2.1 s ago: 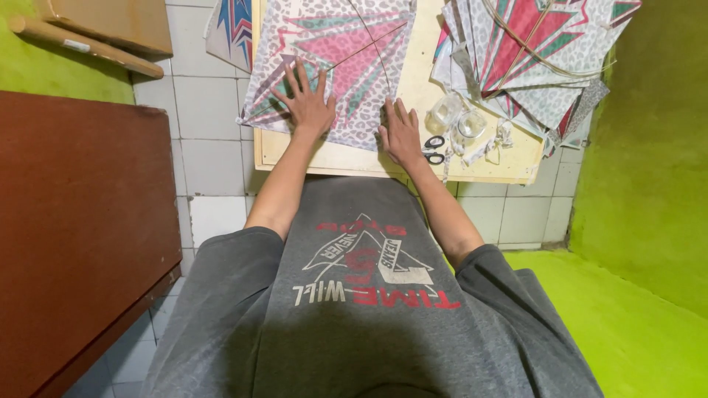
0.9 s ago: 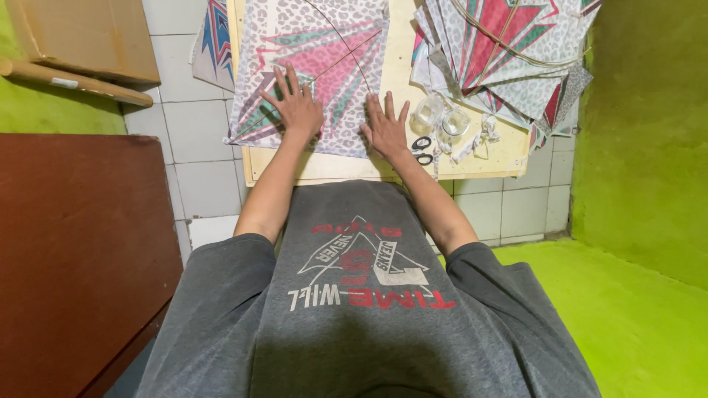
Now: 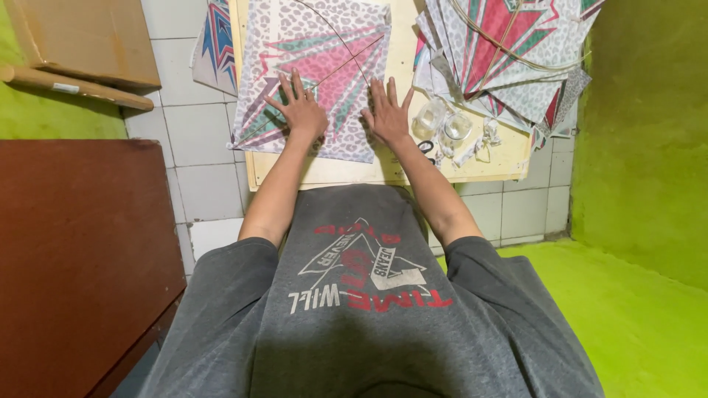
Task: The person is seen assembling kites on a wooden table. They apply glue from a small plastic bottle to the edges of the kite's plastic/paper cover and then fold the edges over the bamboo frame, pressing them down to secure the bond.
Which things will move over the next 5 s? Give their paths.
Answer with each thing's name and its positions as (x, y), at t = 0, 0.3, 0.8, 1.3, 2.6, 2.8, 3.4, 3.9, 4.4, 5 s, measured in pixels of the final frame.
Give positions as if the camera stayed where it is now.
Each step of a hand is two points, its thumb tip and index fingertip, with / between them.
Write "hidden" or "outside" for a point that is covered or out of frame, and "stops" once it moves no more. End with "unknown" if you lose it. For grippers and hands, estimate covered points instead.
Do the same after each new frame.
left hand: (320, 110)/(307, 87) (319, 109)/(308, 86) (317, 106)/(308, 85) (316, 107)/(309, 86) (390, 40)/(380, 24) (385, 47)/(368, 43) (384, 48)/(379, 31) (375, 55)/(387, 37) stops
right hand: (359, 108)/(372, 78) (360, 85)/(376, 55) (365, 52)/(383, 23) (362, 60)/(380, 30) (368, 73)/(375, 56) (368, 75)/(374, 58) (356, 111)/(363, 94) (354, 132)/(364, 105) (349, 160)/(359, 129) (353, 169)/(360, 141)

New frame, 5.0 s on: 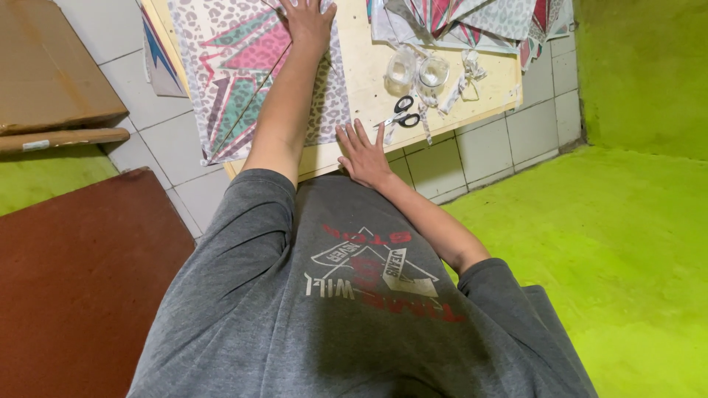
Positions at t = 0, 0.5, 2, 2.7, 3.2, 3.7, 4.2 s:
leopard-print kite with pink and green design: (261, 63) (261, 63) (261, 63) (273, 82) (282, 77) (275, 80) (275, 80)
left hand: (324, 33)/(333, 1) (322, 29)/(333, 3) (281, 179)/(268, 158) (237, 183)/(223, 168) (250, 193)/(244, 178) (255, 193)/(245, 175) (246, 193)/(235, 177)
right hand: (336, 158)/(335, 128) (339, 164)/(336, 137) (326, 176)/(308, 157) (328, 177)/(311, 154) (342, 163)/(331, 133) (302, 181)/(279, 161) (298, 178)/(280, 156)

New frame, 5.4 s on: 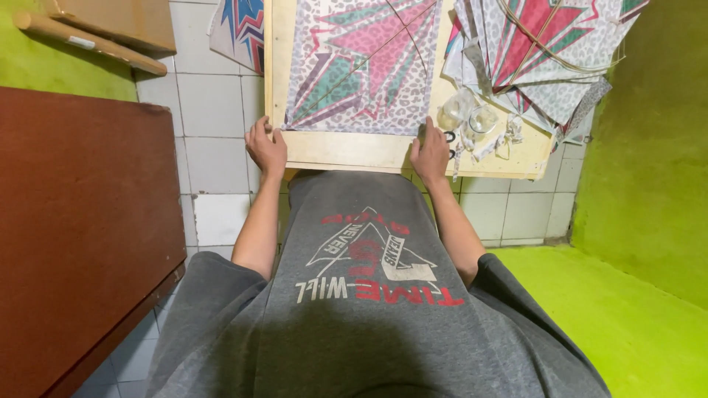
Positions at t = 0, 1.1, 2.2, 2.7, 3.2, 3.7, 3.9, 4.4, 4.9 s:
small clear plastic glue bottle: (456, 109) (456, 109) (449, 89) (445, 98) (442, 82) (427, 83) (409, 97) (393, 129) (412, 95)
left hand: (277, 132)/(268, 119) (328, 106)/(324, 98) (434, 52)/(475, 42) (441, 40)/(489, 77) (416, 37)/(458, 57) (389, 45)/(430, 54) (383, 59)/(402, 95) (380, 103)/(389, 121) (410, 51)/(409, 98)
right hand: (415, 138)/(428, 115) (417, 139)/(427, 115) (431, 110)/(503, 71) (435, 154)/(482, 123) (490, 167)/(508, 111) (558, 141)/(520, 120) (430, 137)/(490, 72) (383, 146)/(436, 87) (417, 147)/(441, 93)

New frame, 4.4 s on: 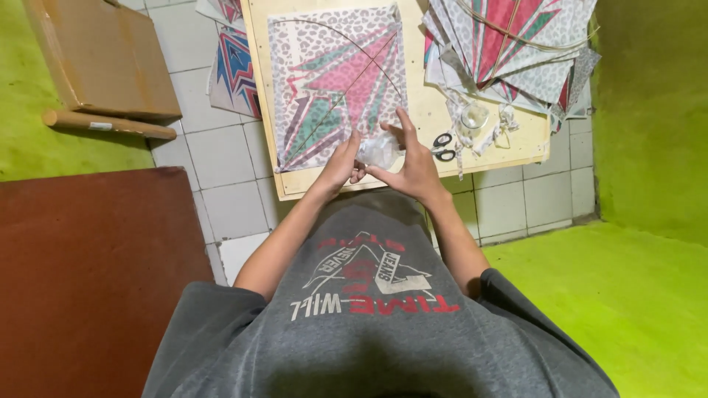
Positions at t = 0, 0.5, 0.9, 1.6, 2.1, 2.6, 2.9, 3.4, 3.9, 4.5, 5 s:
small clear plastic glue bottle: (377, 149) (381, 118) (397, 128) (420, 126) (456, 122) (448, 130) (442, 138) (441, 135) (444, 122) (451, 123) (462, 133)
left hand: (356, 130)/(371, 142) (366, 82)/(376, 122) (392, 80)/(403, 69) (396, 74)/(414, 109) (450, 106)/(431, 108) (447, 129)/(422, 116) (441, 143)/(416, 117) (427, 136)/(431, 108) (444, 106)/(415, 109) (432, 150)/(438, 96) (459, 186)/(453, 102)
right hand: (364, 170)/(399, 107) (384, 170)/(395, 117) (392, 174)/(401, 126) (397, 166)/(431, 133) (425, 162)/(432, 88) (449, 172)/(415, 124) (460, 176)/(413, 120) (460, 173)/(430, 113) (447, 157)/(428, 111) (443, 156)/(430, 113) (468, 183)/(440, 119)

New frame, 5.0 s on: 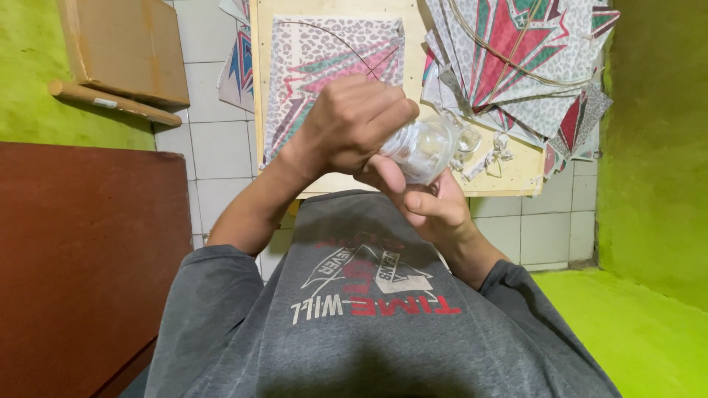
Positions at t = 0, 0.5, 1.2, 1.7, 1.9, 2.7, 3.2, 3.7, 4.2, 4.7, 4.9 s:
small clear plastic glue bottle: (420, 148) (417, 162) (385, 117) (407, 155) (402, 154) (390, 148) (388, 145) (426, 137) (430, 137) (434, 132) (435, 130)
left hand: (400, 198)/(410, 114) (405, 189)/(395, 122) (339, 121)/(378, 103) (372, 116)/(402, 151) (363, 117)/(402, 131) (325, 100)/(391, 135) (331, 100)/(390, 136) (351, 147)/(345, 145) (316, 135)/(313, 129) (320, 149)/(320, 144) (318, 150)/(317, 145)
right hand: (414, 198)/(396, 130) (431, 206)/(385, 141) (437, 203)/(431, 135) (371, 176)/(436, 104) (370, 160)/(437, 105) (364, 204)/(395, 148) (364, 188)/(389, 153) (413, 140)/(437, 109) (430, 131)/(442, 100) (415, 124)/(436, 91) (399, 111)/(415, 78)

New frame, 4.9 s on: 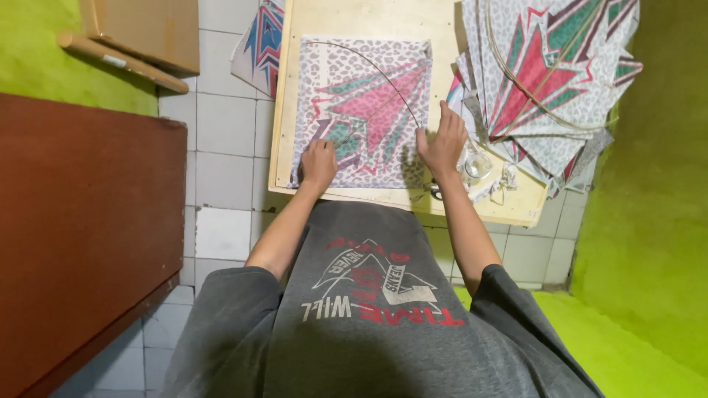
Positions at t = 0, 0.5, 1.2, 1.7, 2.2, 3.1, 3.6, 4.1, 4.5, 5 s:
left hand: (331, 151)/(331, 146) (304, 102)/(305, 76) (298, 74)/(305, 52) (299, 68)/(305, 58) (291, 60)/(290, 36) (295, 63)/(291, 30) stops
right hand: (419, 129)/(442, 101) (346, 88)/(343, 58) (322, 54)/(311, 29) (321, 47)/(301, 29) (323, 45)/(299, 29) (319, 46)/(296, 31) (320, 44)/(297, 30) (322, 48)/(305, 30) (319, 46)/(297, 29) (335, 56)/(311, 28)

